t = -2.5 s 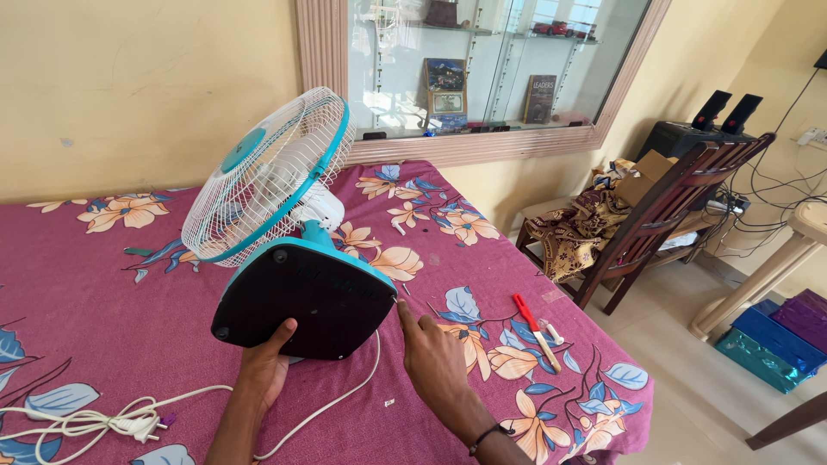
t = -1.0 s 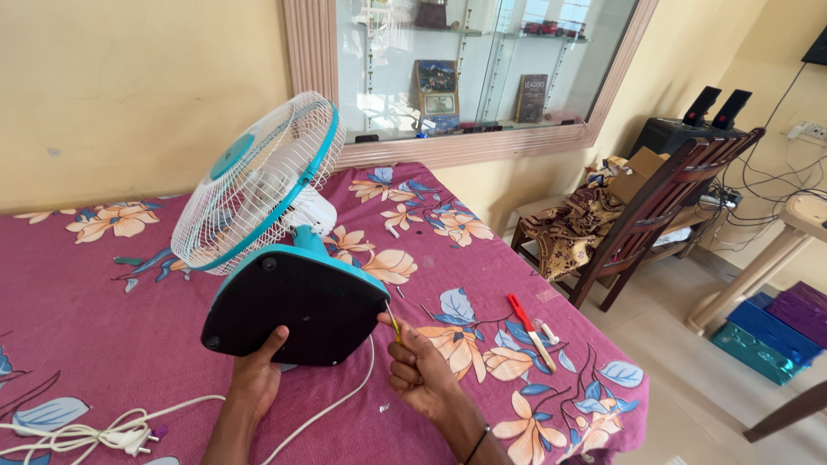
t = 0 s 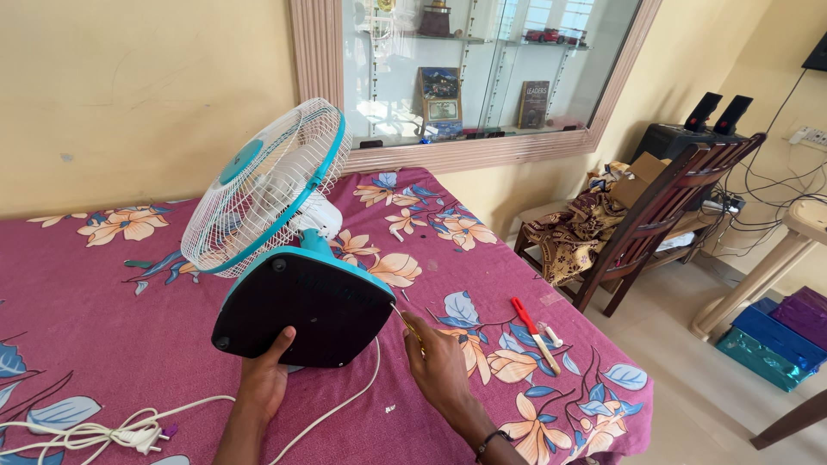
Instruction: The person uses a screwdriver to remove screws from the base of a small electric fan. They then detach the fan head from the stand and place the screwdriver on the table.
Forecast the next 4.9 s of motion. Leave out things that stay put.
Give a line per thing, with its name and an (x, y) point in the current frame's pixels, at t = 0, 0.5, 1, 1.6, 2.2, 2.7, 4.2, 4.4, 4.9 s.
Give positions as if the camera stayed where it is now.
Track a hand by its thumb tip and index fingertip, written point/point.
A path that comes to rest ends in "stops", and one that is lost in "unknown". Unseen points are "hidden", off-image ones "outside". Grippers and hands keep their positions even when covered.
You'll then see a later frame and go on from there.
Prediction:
teal and white table fan: (291, 236) (290, 236) (290, 238) (292, 237) (290, 237) (286, 238) (287, 236) (283, 241) (274, 252)
yellow-handled screwdriver: (412, 332) (414, 329) (411, 330) (409, 330) (432, 325) (403, 329) hidden (404, 347) (404, 347)
left hand: (293, 334)/(271, 318) (294, 333)/(271, 317) (295, 333)/(276, 317) (295, 333)/(276, 319) (284, 331)/(266, 312) (259, 326)/(247, 313) (209, 330)/(232, 317) (167, 343)/(206, 309) (138, 337)/(179, 307)
right hand: (407, 334)/(404, 313) (408, 331)/(407, 311) (406, 327)/(399, 323) (414, 322)/(393, 329) (429, 328)/(418, 320) (402, 334)/(403, 319) (348, 327)/(355, 290) (329, 348)/(335, 309) (308, 370)/(318, 318)

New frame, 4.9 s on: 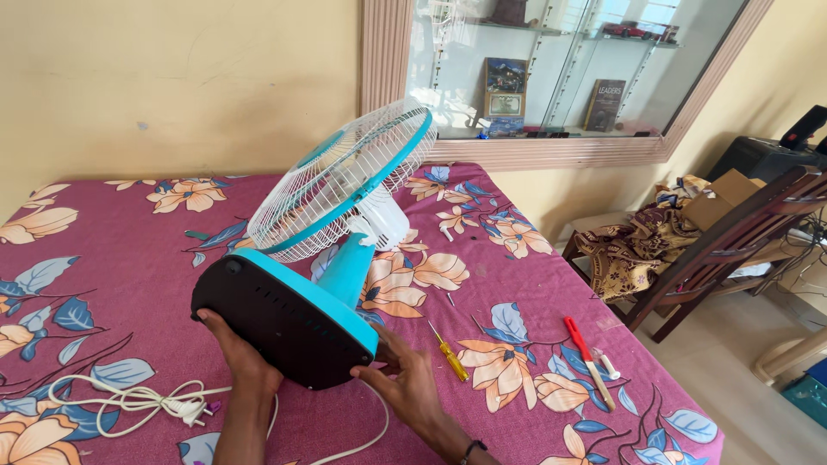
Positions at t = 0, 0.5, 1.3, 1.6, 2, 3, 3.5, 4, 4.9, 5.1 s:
teal and white table fan: (332, 245) (332, 247) (341, 252) (342, 252) (340, 253) (339, 252) (340, 260) (340, 256) (348, 272) (346, 270)
yellow-handled screwdriver: (450, 355) (450, 355) (450, 355) (450, 355) (450, 355) (450, 355) (450, 355) (445, 357) (445, 353) (431, 357)
left hand: (198, 317)/(236, 288) (191, 309)/(229, 284) (185, 301)/(232, 287) (185, 302)/(234, 289) (186, 303)/(229, 281) (195, 313)/(211, 316) (204, 335)/(230, 305) (200, 339)/(178, 339) (353, 377)/(347, 325) (354, 372)/(346, 323)
right hand: (355, 373)/(369, 319) (396, 280)/(391, 253) (367, 253)/(376, 253) (372, 253)/(378, 251) (370, 252)/(379, 256) (431, 331)/(426, 320) (392, 371)/(387, 352) (442, 365)/(454, 340) (448, 361)/(444, 346) (431, 365)/(428, 349)

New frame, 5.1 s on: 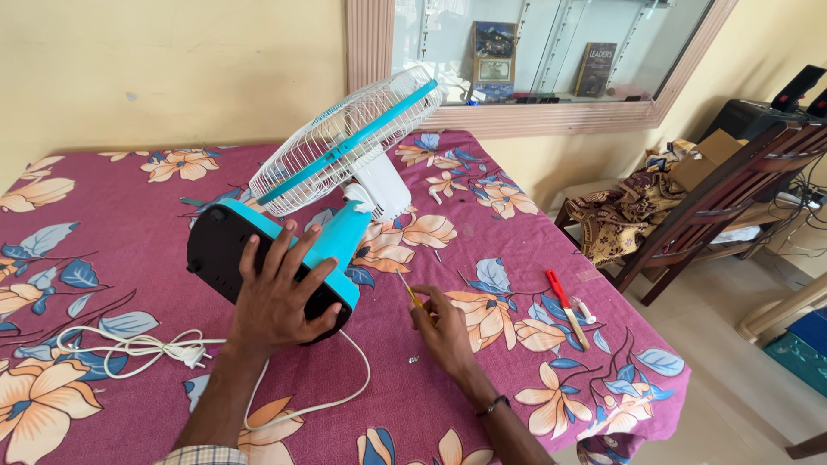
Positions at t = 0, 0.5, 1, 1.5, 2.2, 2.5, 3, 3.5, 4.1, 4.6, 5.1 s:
teal and white table fan: (331, 212) (339, 204) (339, 202) (339, 203) (340, 200) (340, 201) (342, 198) (340, 197) (341, 198) (336, 198) (334, 200)
yellow-handled screwdriver: (416, 301) (426, 296) (392, 337) (389, 331) (387, 322) (385, 323) (381, 327) (397, 323) (396, 323) (387, 320) (385, 323)
left hand: (342, 302)/(333, 260) (369, 287)/(352, 258) (370, 262)/(353, 256) (372, 263)/(352, 257) (385, 247)/(352, 249) (380, 242)/(355, 252) (376, 239)/(354, 251) (376, 239)/(355, 250) (380, 239)/(355, 249) (377, 236)/(354, 247) (386, 250)/(353, 248)
right hand: (415, 304)/(413, 291) (423, 302)/(424, 278) (393, 346)/(387, 322) (395, 342)/(387, 323) (392, 328)/(379, 320) (389, 325)/(377, 320) (392, 327)/(372, 333) (395, 327)/(391, 304) (392, 329)/(387, 306) (388, 324)/(370, 317) (387, 328)/(385, 311)

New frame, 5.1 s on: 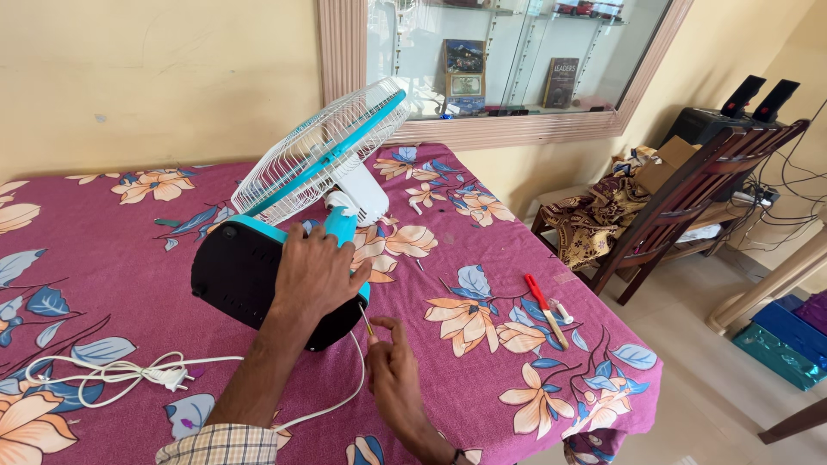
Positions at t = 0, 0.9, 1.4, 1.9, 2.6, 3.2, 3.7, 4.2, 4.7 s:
left hand: (370, 262)/(336, 260) (366, 258)/(330, 274) (365, 257)/(331, 273) (368, 251)/(336, 268) (370, 238)/(336, 265) (372, 237)/(334, 267) (374, 235)/(336, 264) (363, 236)/(339, 266) (359, 237)/(337, 268)
right hand: (373, 339)/(370, 323) (380, 338)/(363, 331) (378, 335)/(368, 321) (379, 333)/(360, 331) (381, 325)/(363, 327) (379, 330)/(372, 316) (373, 324)/(366, 321) (370, 322)/(348, 330) (375, 323)/(357, 324)

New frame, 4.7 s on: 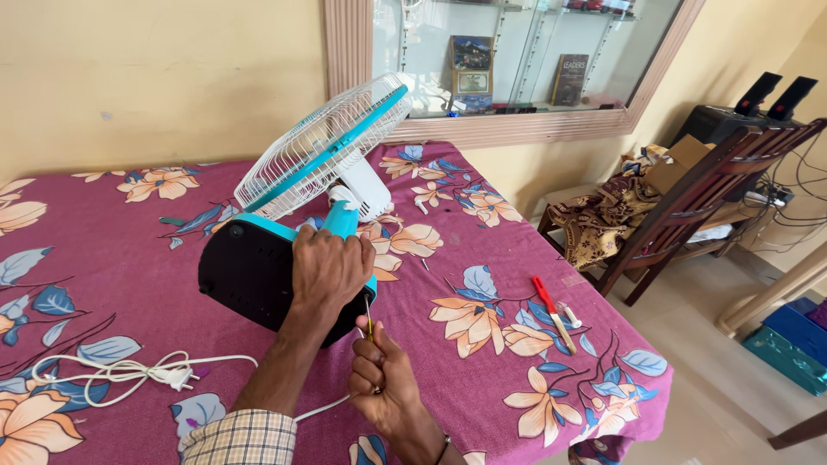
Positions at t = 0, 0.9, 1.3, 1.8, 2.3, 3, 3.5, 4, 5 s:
teal and white table fan: (319, 209) (313, 212) (321, 216) (311, 213) (310, 214) (316, 209) (318, 209) (310, 205) (301, 203)
yellow-handled screwdriver: (370, 331) (431, 298) (414, 308) (415, 314) stops
left hand: (365, 236)/(343, 268) (319, 260)/(314, 241) (252, 313)/(228, 305) (238, 305)/(260, 289) (240, 292)/(244, 281) (237, 289)/(203, 289) (377, 282)/(280, 274) (315, 282)/(229, 251) (338, 233)/(314, 199)
right hand: (381, 323)/(363, 324) (429, 312)/(433, 286) (409, 317)/(412, 300) (358, 303)/(380, 255) (350, 308)/(365, 273) (392, 315)/(399, 277) (421, 296)/(417, 281) (402, 285)/(398, 271) (402, 292)/(401, 277)

